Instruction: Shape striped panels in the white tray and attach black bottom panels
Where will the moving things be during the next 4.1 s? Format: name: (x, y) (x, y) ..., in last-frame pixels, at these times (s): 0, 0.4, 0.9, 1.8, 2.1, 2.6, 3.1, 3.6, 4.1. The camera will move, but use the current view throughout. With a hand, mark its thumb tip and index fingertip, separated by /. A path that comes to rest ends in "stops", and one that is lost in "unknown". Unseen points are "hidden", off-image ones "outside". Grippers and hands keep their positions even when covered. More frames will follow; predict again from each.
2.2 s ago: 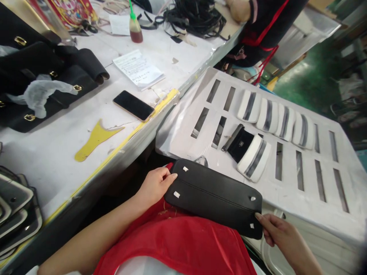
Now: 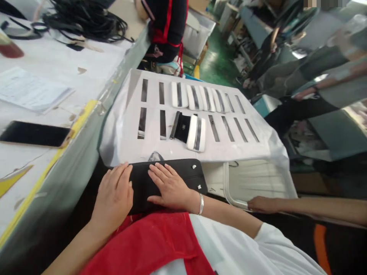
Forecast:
black handbag with studded bottom panel: (161, 183) (162, 183) (167, 180) (165, 185) (164, 187) (167, 186) stops
left hand: (133, 183)/(133, 167) (153, 183)/(147, 163) (156, 179)/(152, 156) (197, 163)/(194, 162) (197, 161)/(196, 161) (192, 163)/(196, 160) (197, 164)/(197, 158) (198, 165)/(196, 159) (203, 176)/(196, 162)
right hand: (146, 200)/(147, 172) (176, 190)/(179, 166) (179, 183)/(183, 161) (204, 187)/(202, 179) (200, 177)/(201, 176) (199, 163)/(195, 163) (206, 161)/(201, 165) (204, 188)/(206, 196) (206, 187)/(206, 194)

